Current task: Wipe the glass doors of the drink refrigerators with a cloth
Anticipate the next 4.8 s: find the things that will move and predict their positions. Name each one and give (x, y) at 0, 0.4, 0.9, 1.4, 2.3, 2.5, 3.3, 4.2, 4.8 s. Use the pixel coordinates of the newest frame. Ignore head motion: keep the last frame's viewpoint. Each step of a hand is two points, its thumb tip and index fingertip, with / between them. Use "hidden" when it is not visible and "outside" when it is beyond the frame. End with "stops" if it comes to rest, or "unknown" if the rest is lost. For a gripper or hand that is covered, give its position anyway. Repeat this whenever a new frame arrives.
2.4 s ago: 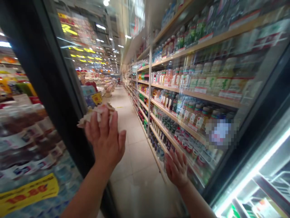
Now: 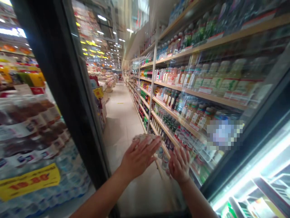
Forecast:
beige cleaning cloth: (146, 140) (142, 144) (126, 163) (125, 153) (166, 153) (190, 131) (193, 143) (211, 151) (210, 129)
black-framed glass refrigerator door: (159, 103) (158, 104) (160, 106) (160, 108) (155, 102) (151, 101) (150, 99) (149, 101) (152, 103)
left hand: (151, 150)/(157, 137) (148, 156)/(151, 143) (134, 168)/(139, 157) (136, 164)/(140, 152) (130, 154)/(125, 145) (131, 153)/(126, 145) (130, 150)/(126, 141) stops
right hand: (172, 159)/(170, 151) (171, 159)/(169, 151) (172, 159)/(170, 150) (171, 158)/(169, 150) (158, 160)/(155, 148) (171, 145)/(179, 132) (182, 151)/(189, 142) (202, 151)/(217, 144) (190, 138)/(205, 127)

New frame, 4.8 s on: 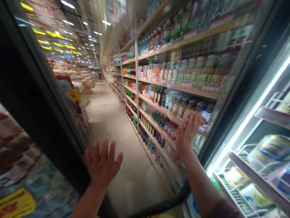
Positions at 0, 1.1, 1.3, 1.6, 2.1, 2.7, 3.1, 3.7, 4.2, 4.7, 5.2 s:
beige cleaning cloth: (193, 120) (151, 141) (169, 122) (147, 140) (168, 130) (179, 135) (191, 133) (165, 161) (171, 158) (167, 158) (164, 155)
black-framed glass refrigerator door: (138, 102) (139, 109) (143, 110) (145, 111) (149, 108) (147, 111) (147, 112) (150, 117) (151, 116) (152, 118) (154, 118)
left hand: (122, 151)/(115, 144) (124, 152)/(117, 142) (124, 152)/(116, 143) (125, 152)/(116, 142) (123, 152)/(115, 143) (122, 154)/(116, 144) (122, 157)/(114, 143) (122, 163)/(113, 152) (121, 162)/(114, 151) (121, 160)/(114, 150) (123, 160)/(115, 149)
right hand: (177, 131)/(189, 118) (147, 147)/(148, 135) (153, 136)/(158, 122) (142, 149)/(138, 137) (158, 142)/(159, 130) (166, 147)/(169, 136) (176, 146)/(183, 134) (163, 171)/(156, 164) (169, 165)/(164, 158) (166, 161)/(166, 153) (167, 157)/(162, 154)

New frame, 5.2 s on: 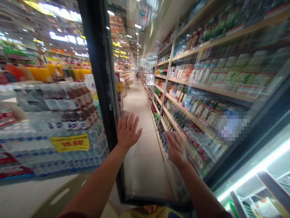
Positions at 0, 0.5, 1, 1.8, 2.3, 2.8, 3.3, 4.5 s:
beige cleaning cloth: (172, 136) (181, 131) (192, 122) (185, 124) (196, 121) (191, 115) (185, 125) (206, 122)
black-framed glass refrigerator door: (171, 104) (171, 105) (170, 104) (170, 103) (169, 102) (169, 101) stops
right hand: (175, 141)/(171, 133) (178, 136)/(174, 128) (182, 131)/(182, 122) (181, 133)/(179, 123) (184, 130)/(188, 120) (180, 127)/(181, 115) (181, 135)/(180, 125) (193, 130)/(199, 120)

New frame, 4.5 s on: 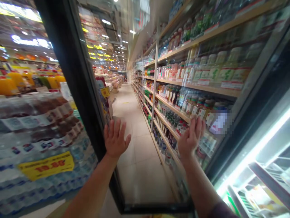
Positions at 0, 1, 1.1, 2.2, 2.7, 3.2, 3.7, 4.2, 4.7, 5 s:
beige cleaning cloth: (198, 123) (156, 114) (141, 123) (186, 116) (205, 133) (212, 137) (195, 125) (177, 126) (150, 132) (162, 119)
black-framed glass refrigerator door: (156, 103) (156, 97) (156, 97) (154, 99) (155, 97) (154, 97) (154, 96) (155, 98) (156, 97) (159, 98)
left hand: (130, 134)/(125, 124) (133, 130)/(128, 119) (133, 130)/(128, 119) (135, 129)/(132, 119) stops
right hand: (185, 133)/(190, 122) (154, 125)/(147, 115) (149, 130)/(140, 121) (176, 129)/(175, 117) (194, 140)/(198, 131) (200, 141)/(209, 133) (187, 133)/(190, 123) (175, 133)/(172, 124) (160, 136)/(152, 128) (162, 128)/(156, 118)

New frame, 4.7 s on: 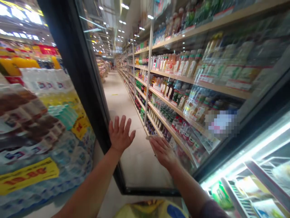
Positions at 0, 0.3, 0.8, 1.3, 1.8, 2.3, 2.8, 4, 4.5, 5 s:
beige cleaning cloth: (154, 139) (169, 124) (133, 135) (117, 157) (122, 145) (155, 135) (184, 122) (208, 126) (226, 126) (230, 132)
black-framed glass refrigerator door: (159, 96) (162, 97) (163, 98) (164, 101) (165, 99) (159, 99) (157, 97) (154, 95) (155, 91) (156, 93)
left hand: (134, 130)/(130, 120) (135, 131)/(131, 120) (120, 142)/(122, 124) (88, 141)/(101, 116) (96, 144)/(106, 121) (128, 140)/(121, 127) (129, 136)/(122, 126) (129, 133)/(122, 122) stops
right hand: (166, 142)/(157, 134) (168, 134)/(163, 123) (143, 142)/(132, 134) (117, 162)/(110, 158) (127, 155)/(117, 150) (157, 147)/(148, 139) (177, 137)/(176, 126) (197, 135)/(202, 125) (213, 135)/(223, 126) (219, 139)/(230, 131)

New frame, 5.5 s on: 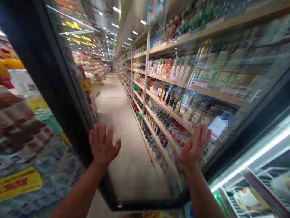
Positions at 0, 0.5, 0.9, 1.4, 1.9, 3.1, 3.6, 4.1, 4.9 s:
beige cleaning cloth: (202, 130) (142, 119) (118, 121) (145, 142) (166, 141) (172, 149) (174, 147) (183, 141) (171, 136)
black-framed glass refrigerator door: (147, 102) (152, 101) (152, 104) (153, 106) (153, 105) (153, 107) (155, 108) (157, 111) (153, 111)
left hand: (120, 138)/(112, 128) (120, 139)/(113, 128) (120, 140)/(112, 130) (121, 140)/(113, 130) (122, 139)/(114, 128) (120, 143)/(110, 127) (119, 144)/(109, 128) (120, 144)/(106, 125) (122, 138)/(111, 122)
right hand: (192, 139)/(199, 128) (145, 130)/(136, 116) (124, 134)/(110, 121) (151, 148)/(140, 140) (166, 149)/(158, 140) (172, 157)/(165, 148) (175, 154)/(168, 145) (181, 150)/(177, 142) (168, 147)/(165, 138)

